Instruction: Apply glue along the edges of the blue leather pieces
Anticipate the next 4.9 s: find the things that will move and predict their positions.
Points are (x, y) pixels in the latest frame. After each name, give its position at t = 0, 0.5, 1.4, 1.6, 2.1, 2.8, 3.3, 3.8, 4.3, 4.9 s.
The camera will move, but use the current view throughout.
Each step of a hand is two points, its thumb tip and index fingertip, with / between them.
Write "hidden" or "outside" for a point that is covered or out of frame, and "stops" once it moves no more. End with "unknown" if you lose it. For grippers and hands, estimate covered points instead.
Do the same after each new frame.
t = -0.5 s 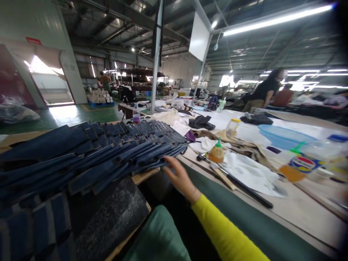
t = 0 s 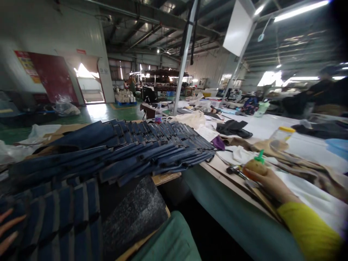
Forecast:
glue squeeze bottle with green nozzle: (226, 173) (188, 175) (71, 194) (51, 184) (13, 185) outside outside outside outside outside

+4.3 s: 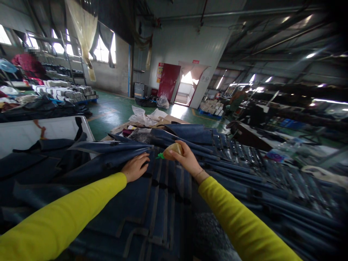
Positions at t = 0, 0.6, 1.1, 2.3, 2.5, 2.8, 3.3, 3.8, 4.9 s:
glue squeeze bottle with green nozzle: (172, 152) (169, 159) (168, 161) (167, 191) (166, 197) (166, 203) (166, 206) (167, 186) (168, 161)
right hand: (171, 151)/(175, 142) (169, 154)/(170, 147) (167, 159)/(168, 149) (167, 193)/(166, 174) (167, 200)/(166, 179) (166, 208)/(165, 184) (167, 211)/(165, 185) (167, 194)/(168, 172) (167, 165)/(169, 152)

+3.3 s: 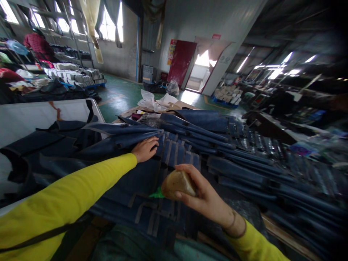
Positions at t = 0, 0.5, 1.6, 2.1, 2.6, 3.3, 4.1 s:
glue squeeze bottle with green nozzle: (177, 186) (179, 168) (180, 145) (182, 137) (183, 143) (191, 138) (189, 154)
right hand: (178, 191)/(177, 167) (179, 175)/(180, 155) (178, 149)/(182, 136) (181, 141)/(186, 129) (186, 139)/(189, 133) (191, 136)/(195, 129) (192, 148)/(191, 142)

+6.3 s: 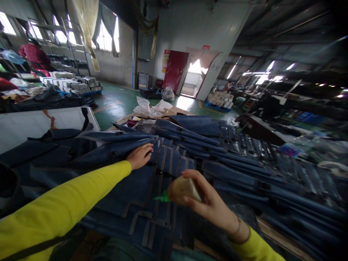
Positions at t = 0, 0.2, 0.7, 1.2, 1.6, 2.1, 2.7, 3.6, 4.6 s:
glue squeeze bottle with green nozzle: (183, 191) (182, 195) (183, 177) (183, 167) (182, 155) (182, 145) (193, 147) (192, 156) (194, 183)
right hand: (185, 197)/(184, 175) (184, 200)/(181, 178) (185, 183)/(185, 165) (185, 171)/(188, 157) (183, 158)/(186, 146) (181, 148)/(186, 137) (194, 145)/(198, 137) (194, 153)/(195, 146) (197, 180)/(193, 167)

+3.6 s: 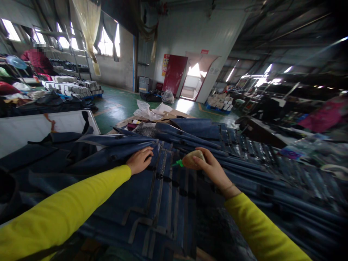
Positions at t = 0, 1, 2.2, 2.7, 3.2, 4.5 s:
glue squeeze bottle with green nozzle: (192, 160) (195, 189) (196, 209) (195, 196) (195, 184) (191, 153)
right hand: (194, 157)/(195, 150) (198, 185)/(194, 172) (200, 212)/(197, 191) (199, 202)/(197, 182) (198, 191)/(199, 173) (191, 154)/(195, 144)

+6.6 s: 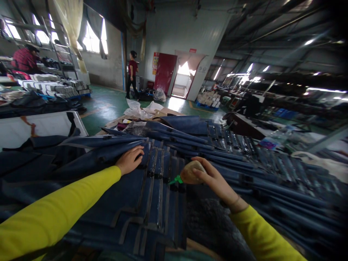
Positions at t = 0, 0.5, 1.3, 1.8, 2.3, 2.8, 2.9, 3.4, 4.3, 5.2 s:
glue squeeze bottle with green nozzle: (191, 173) (192, 187) (194, 215) (193, 198) (193, 183) (192, 178) (192, 179) (188, 160) (200, 157) (200, 174)
right hand: (194, 169)/(192, 160) (195, 185)/(192, 172) (198, 217)/(193, 195) (198, 205)/(196, 184) (196, 189)/(196, 172) (194, 183)/(195, 167) (194, 181)/(195, 166) (190, 162)/(192, 151) (203, 155)/(206, 147) (204, 169)/(202, 162)

